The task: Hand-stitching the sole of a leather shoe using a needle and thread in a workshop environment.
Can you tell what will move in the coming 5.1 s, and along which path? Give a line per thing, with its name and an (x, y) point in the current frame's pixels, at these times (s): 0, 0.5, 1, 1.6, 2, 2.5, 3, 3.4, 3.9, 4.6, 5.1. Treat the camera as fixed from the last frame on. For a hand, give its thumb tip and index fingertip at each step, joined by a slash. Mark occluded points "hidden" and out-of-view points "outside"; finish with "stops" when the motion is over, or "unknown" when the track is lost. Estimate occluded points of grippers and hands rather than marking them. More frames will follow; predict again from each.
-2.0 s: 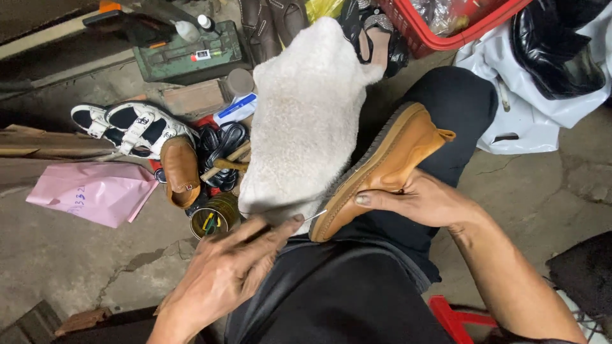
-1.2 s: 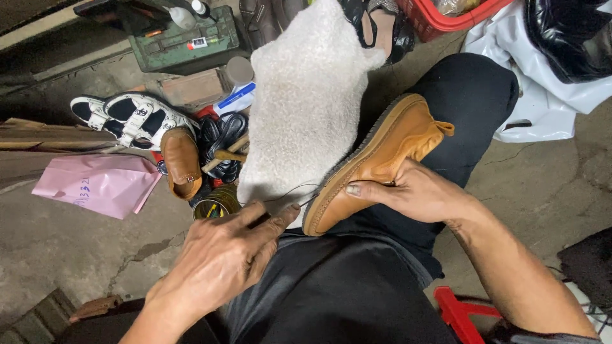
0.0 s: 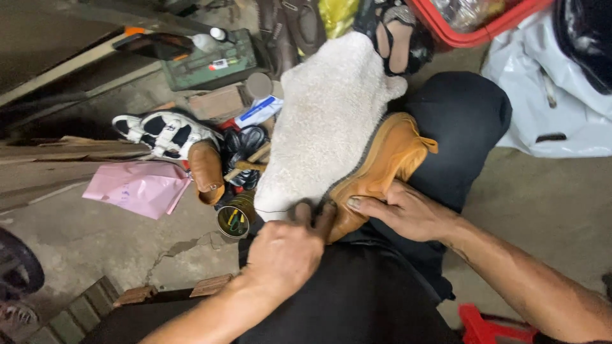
tan leather shoe: (379, 174) (366, 184) (366, 184) (372, 188) (380, 188) (382, 186) (373, 179) (367, 176) (373, 178) (373, 181) (376, 182)
wooden-handled stitching awl: (301, 217) (302, 212) (301, 216) (296, 221) hidden hidden hidden (302, 203) (265, 201) (265, 227) (265, 249)
left hand: (308, 240)/(330, 204) (271, 227)/(298, 218) (266, 230)/(300, 216) (272, 229)/(284, 230) (263, 227)/(301, 230) (285, 230)/(313, 234) (280, 220)/(306, 198) (308, 211)/(276, 206) (288, 221)/(261, 212) (295, 230)/(297, 234) (262, 248)/(241, 264)
right hand: (351, 203)/(385, 214) (538, 168)/(528, 177) (427, 215)/(424, 204) (384, 205)/(369, 209) (391, 205)/(388, 216) (388, 194)/(387, 205) (389, 189)/(392, 200) (379, 183)/(381, 192) (439, 161)/(464, 178) (342, 205)/(336, 178) (353, 209)/(346, 181)

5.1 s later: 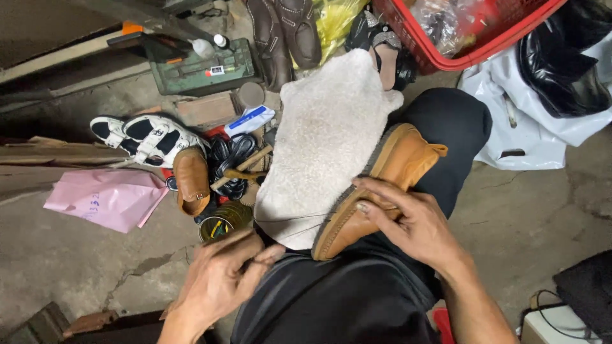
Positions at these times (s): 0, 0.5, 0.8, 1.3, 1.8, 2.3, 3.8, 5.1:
tan leather shoe: (378, 186) (387, 189) (388, 190) (389, 189) (388, 188) (391, 189) (377, 186) (377, 186)
wooden-handled stitching awl: (279, 250) (279, 251) (274, 277) (270, 221) (288, 277) (308, 304) hidden (300, 247)
dark stitching thread: (292, 222) (306, 220) (294, 220) (313, 205) (287, 218) (294, 224) (193, 227) (270, 215)
left hand: (277, 249)/(254, 267) (285, 239)/(285, 212) (288, 272)/(280, 264) (303, 208)/(290, 217) (306, 263)/(291, 257) (355, 311)/(361, 287) (52, 239)/(43, 225) (311, 232)/(323, 218)
right hand: (367, 210)/(359, 182) (381, 213)/(371, 189) (380, 213)/(371, 187) (380, 216)/(370, 188) (380, 213)/(369, 184) (380, 214)/(369, 186) (527, 151)/(553, 171) (413, 226)/(408, 207)

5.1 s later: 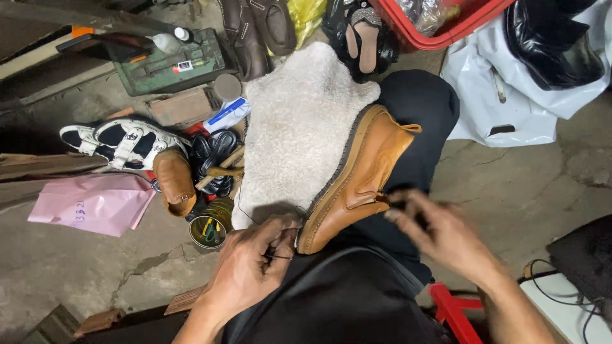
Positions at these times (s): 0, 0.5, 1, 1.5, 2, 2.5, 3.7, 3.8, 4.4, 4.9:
tan leather shoe: (356, 179) (362, 176) (369, 180) (375, 182) (370, 179) (374, 181) (365, 188) (365, 187) stops
wooden-handled stitching awl: (275, 256) (278, 258) (282, 265) (284, 264) (254, 250) (264, 235) (283, 233) (283, 232) (274, 239) (280, 234)
left hand: (286, 240)/(298, 224) (290, 241)/(296, 223) (289, 247)/(296, 226) (288, 246)/(297, 227) (279, 231)/(284, 227) (249, 271)/(254, 240) (255, 265)/(275, 237) (255, 263)/(275, 237) (241, 270)/(246, 303) (283, 253)/(311, 216)
right hand: (395, 221)/(390, 201) (440, 146)/(464, 156) (391, 201)/(374, 192) (395, 191)/(393, 195) (389, 189)/(376, 177) (351, 220)/(339, 220) (342, 218)/(325, 221) (341, 216)/(326, 219) (340, 216)/(319, 223) (337, 216)/(359, 228)

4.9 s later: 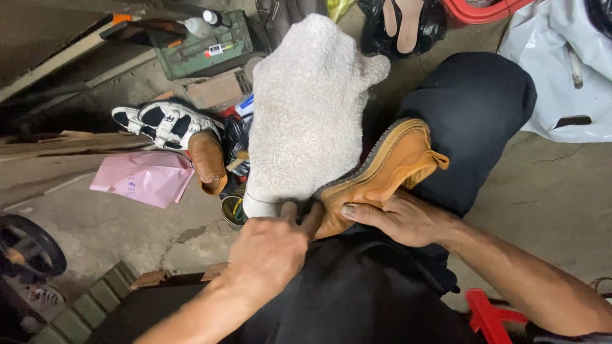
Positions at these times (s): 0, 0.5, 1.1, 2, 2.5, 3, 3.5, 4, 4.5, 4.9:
tan leather shoe: (382, 177) (365, 184) (365, 184) (370, 183) (372, 181) (371, 181) (373, 174) (366, 181) stops
wooden-handled stitching awl: (284, 223) (290, 219) (292, 215) (294, 216) (232, 217) (170, 218) (109, 219) (230, 205) (274, 214) (201, 275)
dark stitching thread: (270, 202) (270, 202) (270, 202) hidden hidden hidden (280, 196) (297, 191) (298, 194) (274, 197)
left hand: (289, 241)/(321, 206) (259, 233)/(278, 230) (261, 229)/(279, 228) (283, 224)/(286, 224) (278, 227)/(282, 239) (276, 233)/(300, 206) (230, 226)/(184, 223) (252, 215)/(253, 211) (274, 196)/(278, 187) (234, 265)/(200, 282)
right hand: (343, 209)/(367, 224) (525, 194)/(508, 209) (433, 246)/(419, 240) (373, 195)/(368, 202) (370, 200)/(362, 194) (390, 197)/(385, 201) (377, 195)/(378, 193) (408, 194)/(415, 175) (355, 187)/(361, 188) (337, 197)/(382, 207)

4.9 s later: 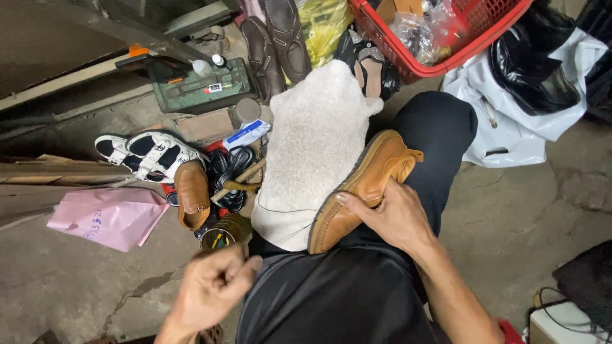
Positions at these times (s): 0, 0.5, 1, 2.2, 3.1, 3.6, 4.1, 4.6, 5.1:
wooden-handled stitching awl: (222, 279) (246, 229) hidden hidden (287, 232) (209, 259) (123, 288) (214, 274) (307, 258)
dark stitching thread: (279, 210) (283, 211) (286, 208) (269, 224) (306, 216) (289, 227) (284, 210) (277, 189) (273, 202)
left hand: (254, 268)/(222, 286) (246, 218)/(238, 224) (278, 254)/(283, 244) unknown
right hand: (342, 201)/(381, 206) (417, 196)/(412, 181) (465, 164)/(479, 188) (472, 171)/(481, 185) (393, 188)/(395, 196) (392, 200)/(372, 191) (390, 199)/(376, 188) (392, 188)/(386, 184) (395, 181)/(398, 178)

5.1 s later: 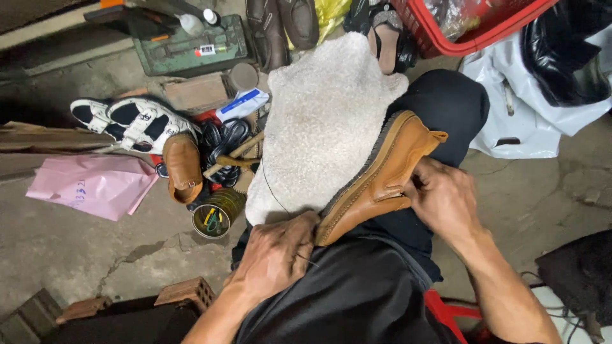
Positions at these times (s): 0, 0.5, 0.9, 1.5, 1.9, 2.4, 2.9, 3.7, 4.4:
tan leather shoe: (381, 177) (382, 182) (386, 190) (389, 194) (390, 193) (389, 192) (386, 196) (384, 191) (368, 190)
wooden-handled stitching awl: (306, 260) (285, 208) (304, 240) (309, 232) (310, 231) (309, 229) (291, 234) (294, 228) (296, 224)
dark stitching thread: (272, 191) (281, 201) stops
left hand: (304, 236)/(316, 224) (274, 243)/(282, 212) (275, 273)/(297, 251) (281, 263)/(303, 232) (281, 262)/(303, 230) (281, 264)/(302, 229) (262, 249)/(308, 219) (290, 246)/(320, 208) (257, 245)/(269, 247)
right hand: (405, 177)/(409, 174) (393, 226)/(366, 213) (379, 221)/(355, 210) (372, 214)/(342, 213) (373, 213)/(343, 214) (376, 214)/(350, 210) (371, 230)/(349, 220) (360, 217)/(359, 230) (477, 214)/(463, 209)

